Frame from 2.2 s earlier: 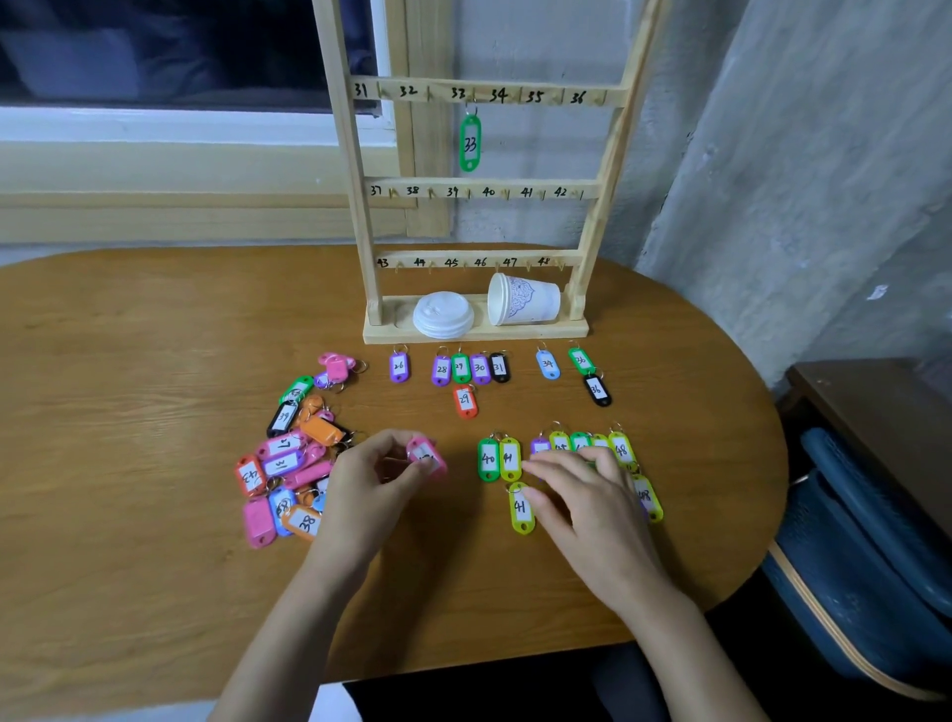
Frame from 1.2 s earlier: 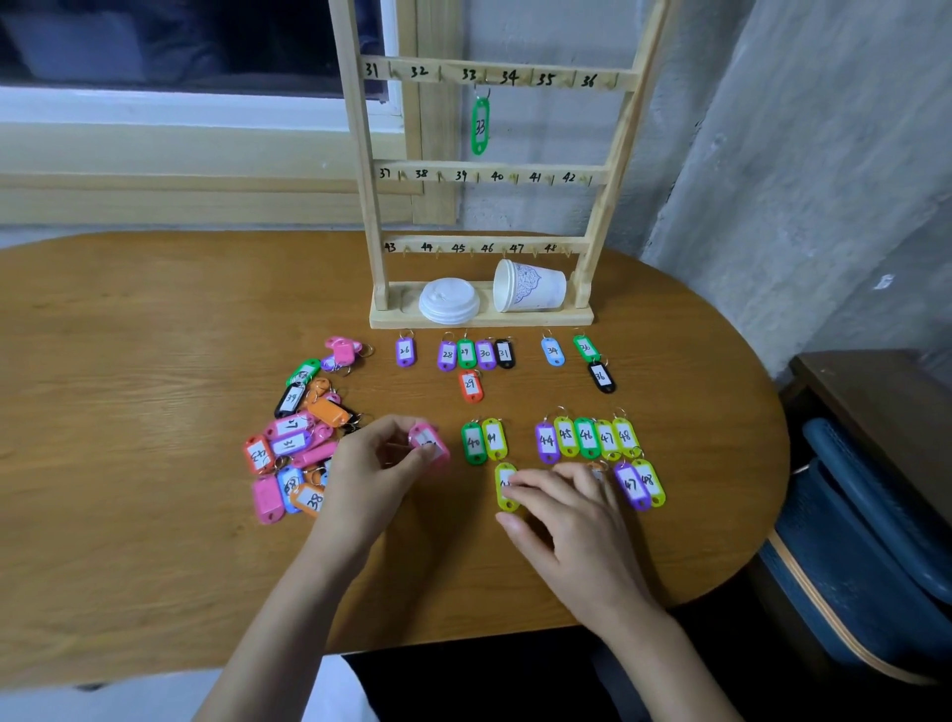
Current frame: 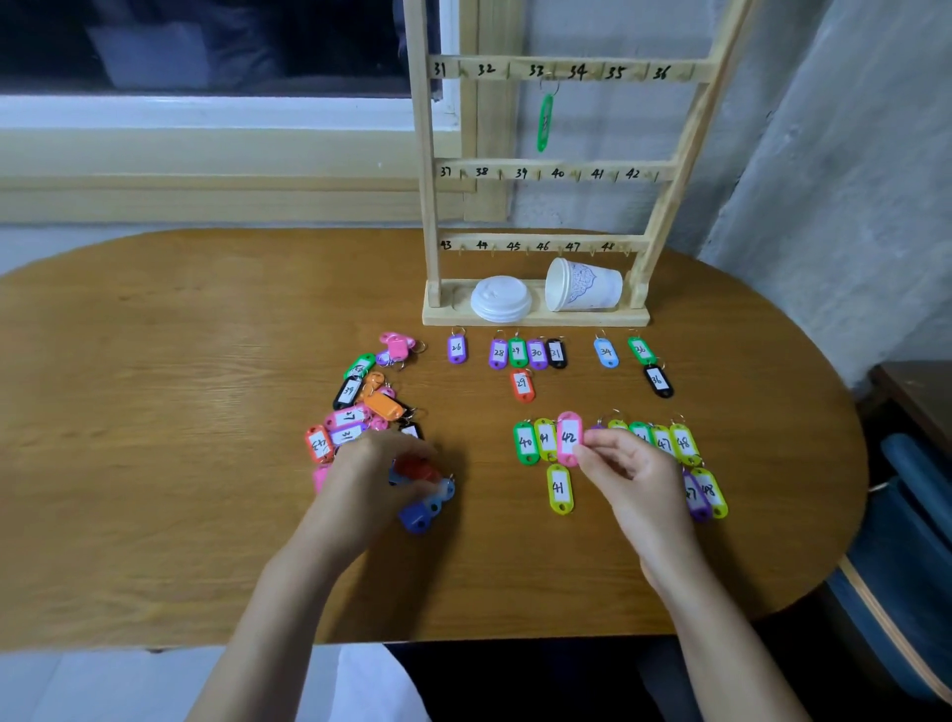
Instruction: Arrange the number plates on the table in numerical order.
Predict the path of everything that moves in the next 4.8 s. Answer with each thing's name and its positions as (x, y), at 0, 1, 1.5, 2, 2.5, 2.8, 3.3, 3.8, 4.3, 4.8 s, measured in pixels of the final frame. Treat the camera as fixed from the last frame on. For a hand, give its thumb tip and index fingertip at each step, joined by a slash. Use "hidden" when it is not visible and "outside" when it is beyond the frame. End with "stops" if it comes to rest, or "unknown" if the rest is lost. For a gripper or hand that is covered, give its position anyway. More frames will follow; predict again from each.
red key tag 37: (421, 470) (468, 447) (510, 472) (543, 455) (550, 465) (551, 465) (525, 437) (456, 442) stops
light blue key tag 42: hidden hidden hidden (413, 485) (425, 482) (438, 459) (425, 435) (382, 440) (384, 445) (420, 451)
left hand: (435, 487)/(439, 456) (458, 446)/(461, 431) (494, 473)/(500, 462) (406, 463)/(413, 447) (454, 487)/(456, 480) (447, 448)/(449, 444) (423, 427)/(426, 407) (384, 436)/(384, 419) (381, 445)/(382, 423) (409, 442)/(406, 417)
right hand: (574, 448)/(575, 437) (595, 441)/(595, 427) (519, 489)/(515, 479) (548, 468)/(547, 464) (552, 468)/(558, 471) (553, 461)/(550, 453) (528, 442)/(525, 416) (458, 433)/(456, 404) (454, 433)/(447, 402) (434, 453)/(429, 440)

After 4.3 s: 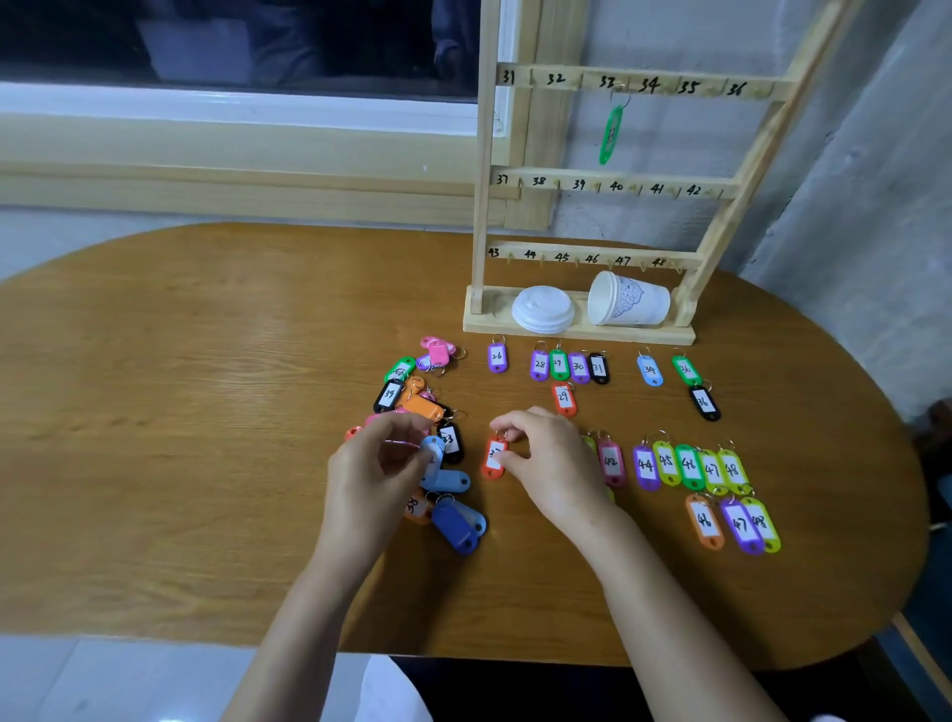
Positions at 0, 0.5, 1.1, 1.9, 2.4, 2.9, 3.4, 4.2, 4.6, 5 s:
light blue key tag 42: (431, 454) (470, 463) (539, 455) (656, 448) (633, 513) hidden hidden (625, 518) stops
light blue key tag 40: (448, 481) (448, 481) (447, 481) (473, 451) (501, 464) (526, 466) (533, 488) (593, 457) (618, 455) (573, 506)
left hand: (427, 453)/(430, 431) (457, 453)/(456, 427) (446, 483)/(457, 448) (455, 452)/(473, 435) (482, 459)/(497, 440) (508, 467)/(518, 440) (510, 485)/(520, 456) (444, 471)/(436, 447) (445, 481)/(439, 445) (437, 477)/(442, 446)
right hand: (496, 444)/(490, 412) (483, 465)/(476, 451) (543, 461)/(542, 451) (659, 451)/(660, 441) (637, 505)/(645, 507) (593, 480)/(588, 480) (535, 486)/(524, 440) (594, 459)/(598, 458) (619, 457)/(621, 451) (575, 500)/(585, 486)

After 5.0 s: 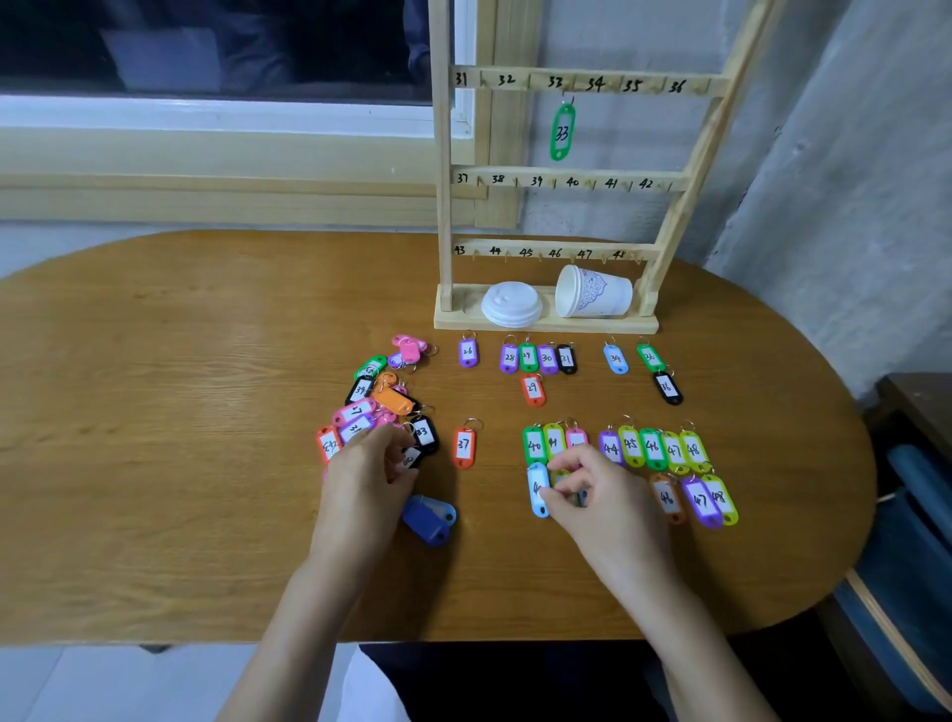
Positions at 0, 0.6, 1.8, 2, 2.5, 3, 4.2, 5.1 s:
black key tag 33: (424, 433) (424, 433) (433, 423) (433, 425) (468, 400) (550, 409) (596, 346) (579, 352)
black key tag 28: (409, 457) (404, 456) (386, 458) (387, 457) (424, 406) (447, 425) (476, 331) (477, 338)
left hand: (408, 470)/(413, 439) (404, 463)/(403, 430) (392, 455)/(390, 440) (394, 453)/(386, 440) (414, 409)/(424, 396) (443, 418)/(448, 424) (471, 334)/(473, 327) (473, 341)/(476, 329)
right hand: (541, 484)/(550, 470) (531, 467)/(536, 451) (423, 416)/(425, 384) (429, 415)/(424, 389) (473, 393)/(469, 378) (557, 403)/(553, 387) (600, 340)/(599, 329) (613, 375)/(612, 358)

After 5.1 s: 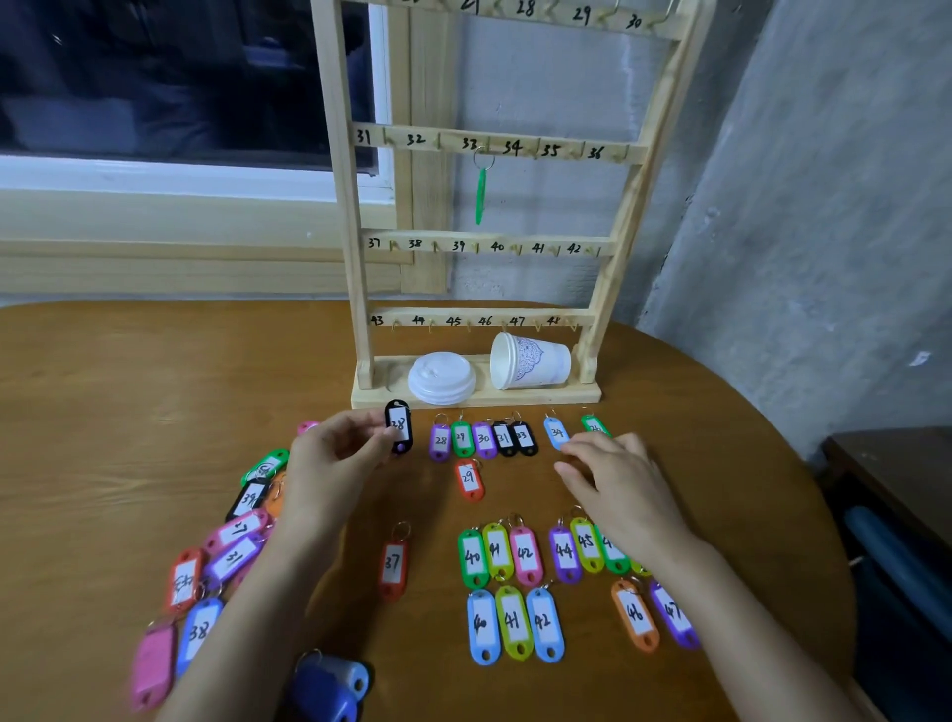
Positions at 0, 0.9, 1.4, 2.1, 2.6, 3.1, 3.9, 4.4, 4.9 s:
black key tag 28: (397, 426) (435, 442) (477, 441) (489, 453) (477, 458) (477, 459) (443, 467) (446, 483) (446, 483)
pink key tag 35: (308, 429) (308, 429) (308, 429) (308, 429) (317, 437) (310, 436) (315, 444) (338, 455) (419, 427)
left hand: (392, 430)/(394, 416) (423, 453)/(423, 433) (339, 453)/(344, 443) (279, 468)/(289, 458) (329, 473)/(341, 452) (302, 445)/(308, 419) (320, 450)/(322, 437) (335, 454)/(332, 431) (297, 439)/(295, 419)
right hand: (558, 456)/(556, 435) (453, 451)/(445, 438) (476, 445)/(474, 446) (486, 458)/(488, 455) (474, 465)/(476, 462) (478, 467)/(481, 452) (443, 456)/(446, 450) (411, 445)/(410, 440) (418, 437)/(419, 427)

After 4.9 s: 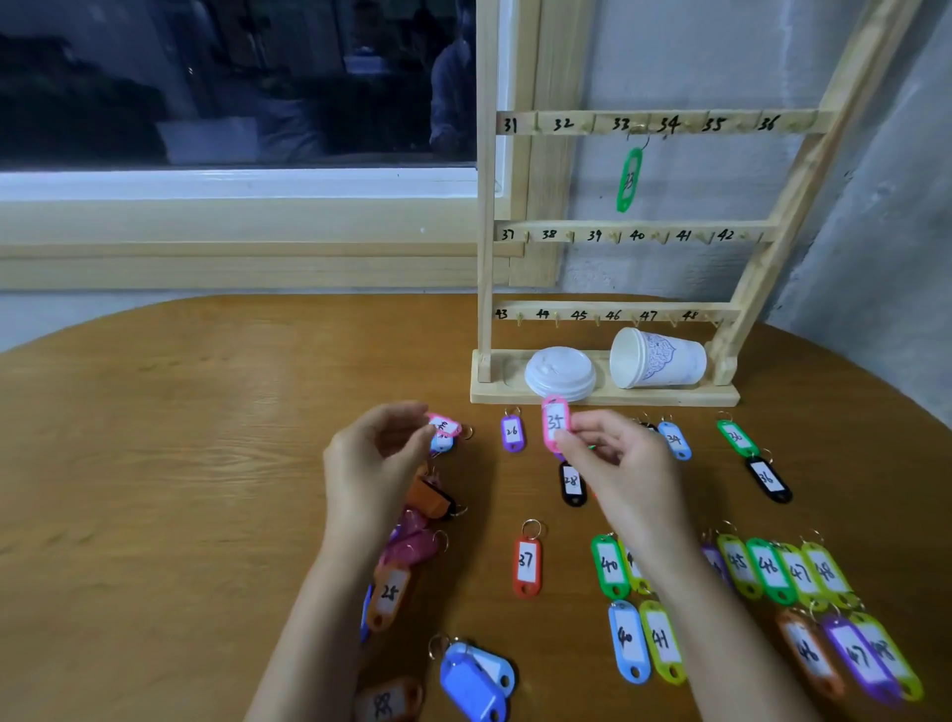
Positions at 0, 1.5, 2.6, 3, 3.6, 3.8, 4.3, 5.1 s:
pink key tag 35: (556, 424) (572, 428) (714, 468) (696, 440) stops
pink key tag 44: (443, 426) (455, 428) (584, 489) (573, 490) (588, 504) (578, 505) (568, 507) (601, 510)
left hand: (433, 429)/(433, 410) (454, 437)/(453, 433) (572, 496)/(576, 485) (560, 497)/(567, 487) (573, 513)/(577, 501) (562, 514)/(566, 500) (551, 516)/(555, 502) (582, 519)/(589, 506)
right hand: (553, 435)/(554, 424) (575, 431)/(574, 432) (718, 454)/(717, 451) (704, 417)/(700, 412) (787, 476)/(763, 466) (773, 468)/(746, 453) (753, 466)/(734, 454) (790, 458)/(764, 438)

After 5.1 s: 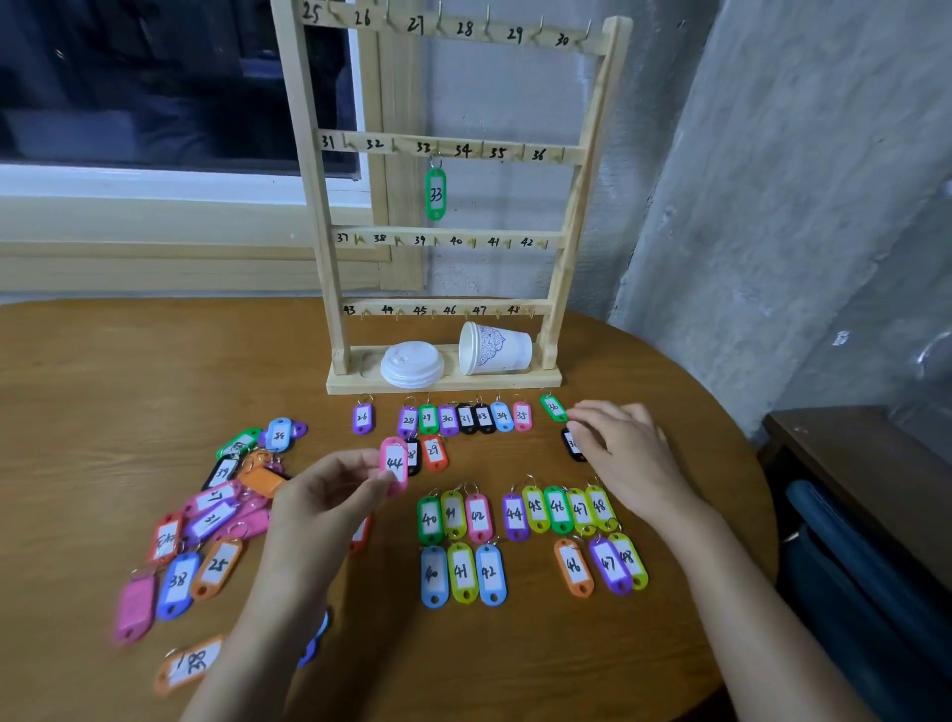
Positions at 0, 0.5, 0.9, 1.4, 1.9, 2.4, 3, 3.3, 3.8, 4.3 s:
pink key tag 44: (394, 463) (383, 471) (384, 441) (376, 408) (419, 392) (517, 400) (540, 546) (529, 567) (531, 570) (544, 569)
light blue key tag 35: (278, 435) (278, 435) (278, 435) (278, 435) (291, 420) (370, 398) (403, 489) (387, 510) (385, 538) (384, 546)
left hand: (387, 476)/(393, 463) (377, 483)/(382, 471) (375, 457)/(378, 442) (286, 420)/(276, 398) (298, 415)/(293, 415) (371, 400)/(370, 390) (404, 493)/(408, 481) (388, 515)/(393, 500) (381, 545)/(387, 528) (382, 552)/(388, 533)
right hand: (572, 419)/(563, 407) (550, 413)/(547, 404) (403, 437)/(396, 436) (377, 399)/(377, 383) (419, 387)/(420, 381) (522, 398)/(513, 385) (541, 532)/(539, 529) (527, 538)/(529, 530) (545, 569)/(540, 561) (541, 588)/(536, 559)

